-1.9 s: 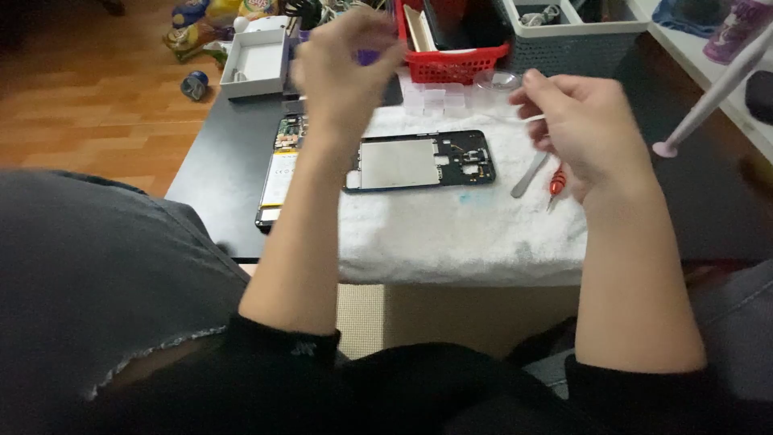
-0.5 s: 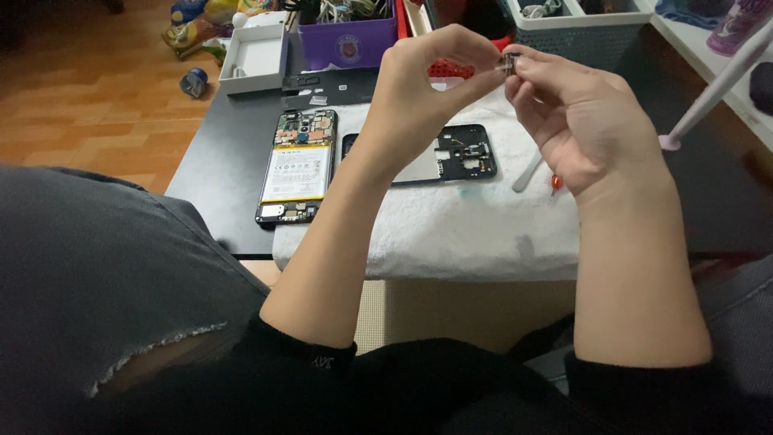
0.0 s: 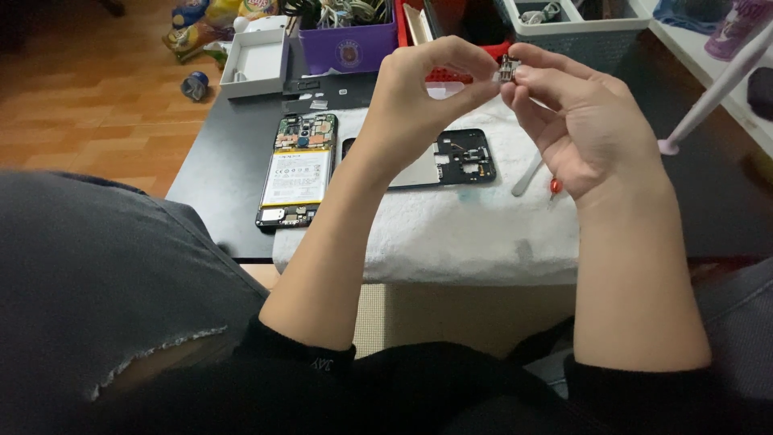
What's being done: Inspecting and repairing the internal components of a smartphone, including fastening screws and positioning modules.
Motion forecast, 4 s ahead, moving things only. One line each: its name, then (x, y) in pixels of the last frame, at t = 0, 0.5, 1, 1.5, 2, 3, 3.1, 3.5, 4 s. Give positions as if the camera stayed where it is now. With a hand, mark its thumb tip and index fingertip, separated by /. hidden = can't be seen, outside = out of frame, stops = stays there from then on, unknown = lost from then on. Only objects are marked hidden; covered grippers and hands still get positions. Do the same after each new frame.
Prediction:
small metal phone module: (507, 70) (507, 70) (507, 70) (508, 80) (500, 84) (494, 90) stops
left hand: (501, 84)/(495, 74) (501, 82)/(496, 77) (500, 84)/(495, 78) (500, 88)/(492, 88) (488, 93)/(501, 76) (488, 98)/(488, 91) (487, 98)/(487, 92) stops
right hand: (520, 76)/(514, 53) (517, 75)/(513, 55) (517, 75)/(514, 55) (515, 78)/(511, 64) (509, 82)/(498, 68) (501, 84)/(488, 73) stops

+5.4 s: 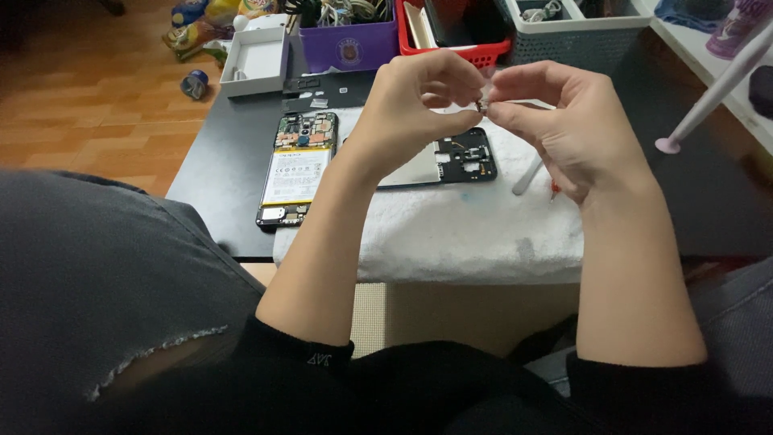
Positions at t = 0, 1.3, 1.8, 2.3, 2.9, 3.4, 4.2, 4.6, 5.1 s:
small metal phone module: (482, 106) (480, 121) (480, 123) (479, 125) (479, 128) (473, 157) stops
left hand: (481, 115)/(483, 92) (472, 133)/(479, 99) (476, 132)/(480, 103) (473, 135)/(478, 104) (475, 135)/(481, 105) (458, 132)/(451, 129) (468, 163)/(460, 149) (464, 178)/(463, 159) (469, 175)/(468, 158)
right hand: (489, 113)/(489, 85) (482, 135)/(480, 119) (484, 133)/(478, 117) (484, 136)/(476, 118) (489, 137)/(480, 130) (488, 169)/(478, 167) (462, 171)/(480, 166) (473, 181)/(490, 169) (472, 183)/(486, 168)

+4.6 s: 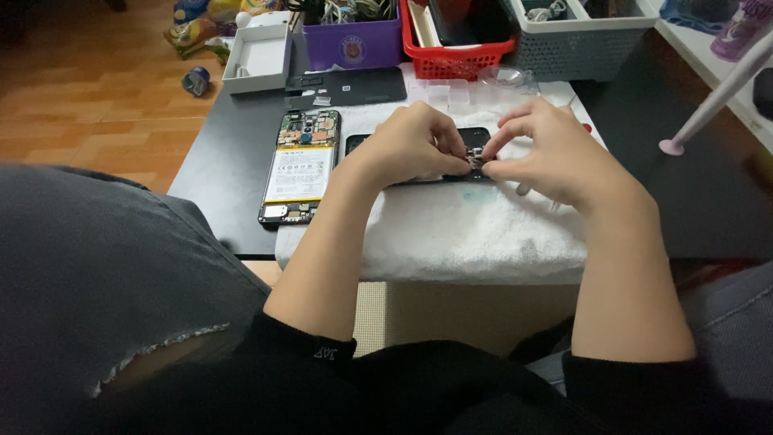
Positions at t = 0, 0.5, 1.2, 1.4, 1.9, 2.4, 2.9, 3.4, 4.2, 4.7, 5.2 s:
left hand: (468, 178)/(468, 159) (473, 176)/(473, 158) (482, 173)/(476, 150) (476, 176)/(473, 157) (477, 178)/(475, 160) (478, 180)/(475, 160) (479, 177)/(474, 157) (477, 178)/(474, 158) (458, 125)/(456, 115) (469, 157)/(449, 127) (470, 162)/(451, 128)
right hand: (478, 182)/(494, 170) (476, 184)/(490, 169) (479, 161)/(488, 169) (482, 166)/(490, 175) (487, 154)/(497, 155) (478, 161)/(491, 156) (480, 161)/(493, 155) (477, 162)/(490, 155) (505, 145)/(502, 150) (482, 161)/(495, 149) (478, 166)/(498, 150)

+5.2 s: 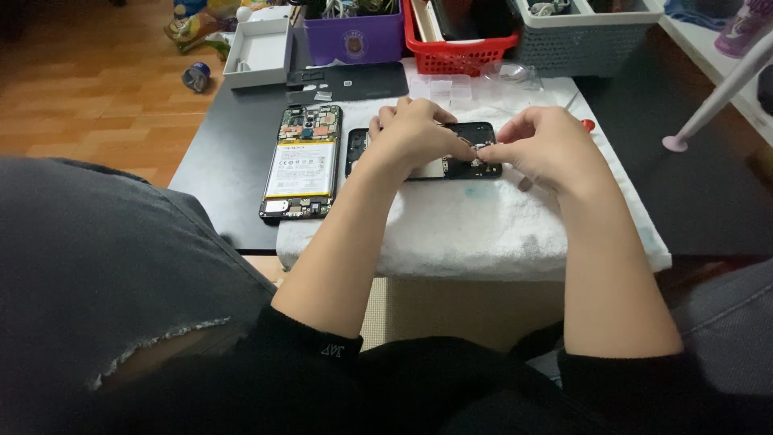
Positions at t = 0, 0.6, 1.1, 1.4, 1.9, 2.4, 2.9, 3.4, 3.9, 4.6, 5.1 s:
small metal phone module: (478, 155) (481, 156) (483, 155) (483, 150) (484, 140) (482, 158) (474, 152) (483, 151) (481, 150) (482, 150) (479, 156)
left hand: (472, 157)/(453, 123) (476, 167)/(474, 145) (476, 168)/(476, 163) (487, 153)/(474, 159) (485, 154)/(470, 148) (481, 171)/(475, 165) (472, 171)/(470, 137) (463, 187)/(452, 126) (468, 188)/(453, 137) (469, 190)/(455, 129) (469, 185)/(456, 125)
right hand: (480, 161)/(500, 145) (479, 179)/(485, 159) (478, 169)/(482, 160) (487, 157)/(481, 166) (492, 137)/(485, 140) (487, 168)/(477, 159) (480, 163)/(482, 154) (489, 159)/(486, 158) (493, 160)/(486, 160) (490, 168)/(479, 156) (483, 163)/(482, 156)

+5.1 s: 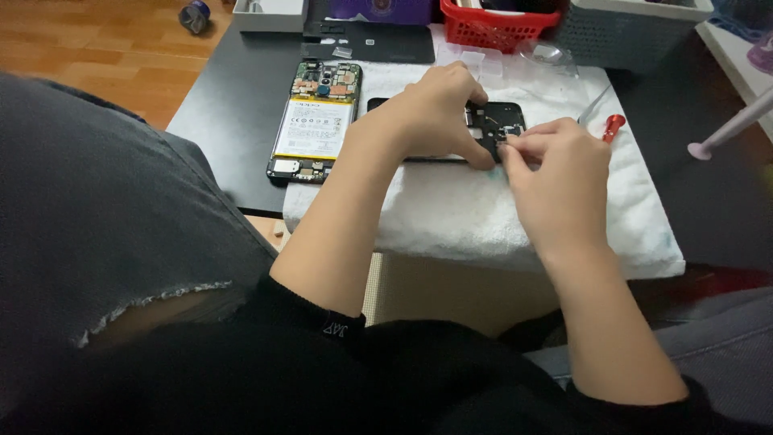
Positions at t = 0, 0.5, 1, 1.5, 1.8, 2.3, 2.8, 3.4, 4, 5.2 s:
right hand: (506, 147)/(505, 138) (504, 146)/(520, 139) (504, 148)/(523, 140) (505, 144)/(515, 139) (518, 141)/(517, 139) (501, 146)/(509, 144) (506, 145)/(515, 143) (499, 152)/(519, 140) (503, 155)/(518, 144) (504, 148)/(533, 131)

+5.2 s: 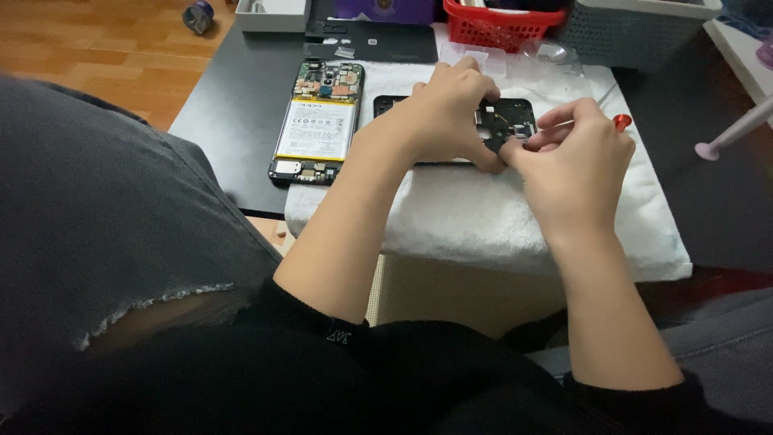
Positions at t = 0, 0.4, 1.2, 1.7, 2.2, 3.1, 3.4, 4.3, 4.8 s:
small metal phone module: (519, 138) (520, 142) (516, 138) (515, 141) (514, 144) (505, 128) (503, 134) (510, 142) (510, 142)
black phone midframe with silver plate: (454, 132) (454, 131) (453, 131) (453, 134) (453, 134) (442, 117) (442, 122) (452, 130) (453, 130)
left hand: (498, 173)/(494, 104) (498, 170)/(493, 103) (498, 172)/(494, 105) (499, 173)/(492, 113) (502, 173)/(491, 98) (505, 122)/(470, 100) (502, 130)/(471, 115) (505, 125)/(488, 132) (454, 106)/(453, 102)
right hand: (509, 149)/(538, 131) (510, 152)/(532, 138) (509, 147)/(524, 137) (511, 144)/(514, 143) (526, 128)/(516, 140) (610, 98)/(612, 104) (613, 111)/(622, 127) (608, 130)/(624, 154) (604, 136)/(624, 145)

